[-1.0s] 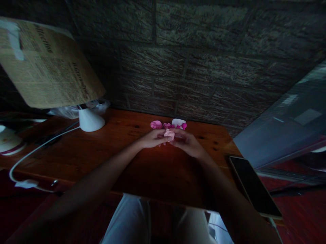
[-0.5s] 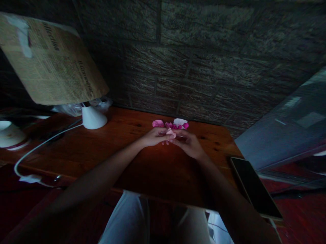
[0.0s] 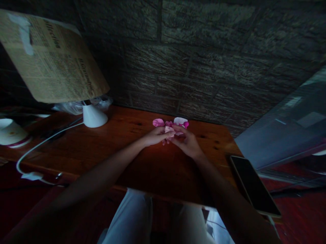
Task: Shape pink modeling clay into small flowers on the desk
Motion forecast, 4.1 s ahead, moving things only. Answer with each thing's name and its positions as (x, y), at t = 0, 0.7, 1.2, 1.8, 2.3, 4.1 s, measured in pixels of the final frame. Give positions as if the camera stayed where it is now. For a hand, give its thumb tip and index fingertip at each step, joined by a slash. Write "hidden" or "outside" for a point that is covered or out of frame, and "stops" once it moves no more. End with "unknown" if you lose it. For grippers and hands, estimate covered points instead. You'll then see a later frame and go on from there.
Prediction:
large pale pink clay lump: (170, 131) (166, 141) (169, 141) (167, 140) (167, 141) hidden
left hand: (176, 133)/(172, 138) (172, 149)/(166, 145) (176, 147)/(172, 143) (175, 148)/(170, 142) (174, 147)/(167, 147) unknown
right hand: (169, 138)/(169, 127) (166, 139)/(169, 148) (173, 146)/(177, 145) (183, 143)/(186, 141) (161, 136)/(169, 145) (170, 129)/(167, 134)

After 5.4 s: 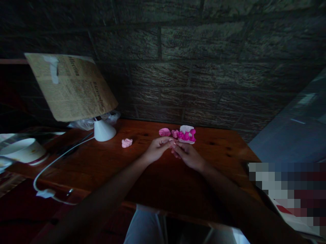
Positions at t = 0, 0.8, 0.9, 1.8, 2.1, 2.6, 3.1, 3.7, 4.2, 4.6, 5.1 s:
pale pink clay scrap: (173, 144) (173, 151) (174, 152) (180, 154) stops
small pale pink clay petal: hidden (169, 138) (168, 138) (171, 140) (176, 145) (175, 146) (174, 147) (174, 146) (175, 145) (176, 141) (175, 142)
left hand: (176, 142)/(175, 144) (172, 138)/(170, 142) (171, 137)/(169, 141) (175, 143)/(173, 140) (180, 149)/(178, 147) (181, 153)/(184, 148) (177, 151)/(179, 146) (179, 149)/(177, 148) (179, 148)/(176, 145) (179, 143)/(179, 145) (179, 142)/(176, 148)
right hand: (170, 144)/(172, 153) (172, 150)/(172, 161) (175, 153)/(173, 162) (177, 142)/(174, 146) (176, 141)/(172, 142) (177, 150)/(175, 143) (174, 148)/(171, 144) (173, 149)/(170, 144) (177, 145)/(174, 145) (178, 143)/(175, 142) (177, 145)/(173, 147)

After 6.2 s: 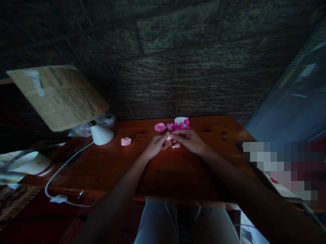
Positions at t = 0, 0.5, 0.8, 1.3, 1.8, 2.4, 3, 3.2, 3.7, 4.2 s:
right hand: (169, 137)/(168, 139) (168, 140)/(167, 141) (168, 139)/(168, 142) (168, 140)/(168, 140) (169, 141)/(169, 139) (169, 138)/(167, 138) (168, 140)/(166, 141) (169, 137)/(168, 135) (168, 141)/(169, 138) (167, 144)/(168, 139)

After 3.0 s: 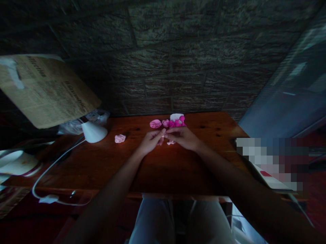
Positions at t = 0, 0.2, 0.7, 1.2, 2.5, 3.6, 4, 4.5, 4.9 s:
left hand: (167, 129)/(162, 142) (164, 127)/(165, 136) (166, 127)/(167, 137) (166, 134)/(164, 137) (169, 134)/(164, 139) (168, 133)/(169, 136) stops

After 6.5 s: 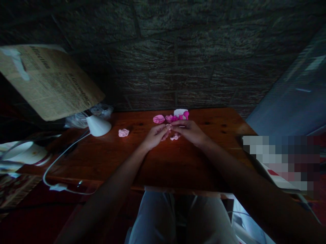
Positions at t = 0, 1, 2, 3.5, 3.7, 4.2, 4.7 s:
right hand: (168, 127)/(167, 127) (168, 126)/(167, 128) (167, 125)/(171, 132) (167, 126)/(169, 138) (168, 127)/(171, 137) stops

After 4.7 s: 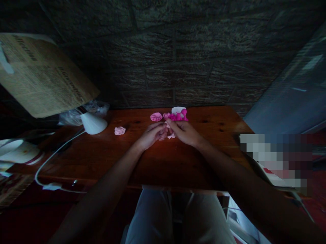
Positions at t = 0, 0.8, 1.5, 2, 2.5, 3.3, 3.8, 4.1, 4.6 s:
left hand: (168, 125)/(165, 131) (167, 124)/(164, 130) (169, 124)/(167, 132) (168, 123)/(166, 132) (169, 124)/(166, 134) (169, 123)/(165, 133) (167, 119)/(163, 133) (168, 122)/(166, 132) (168, 123)/(165, 131)
right hand: (164, 120)/(169, 135) (164, 124)/(171, 135) (168, 126)/(170, 136) (167, 125)/(169, 134) (165, 128)/(168, 137) (166, 127)/(167, 135) (164, 130)/(166, 137) (166, 128)/(166, 135) (164, 127)/(165, 136)

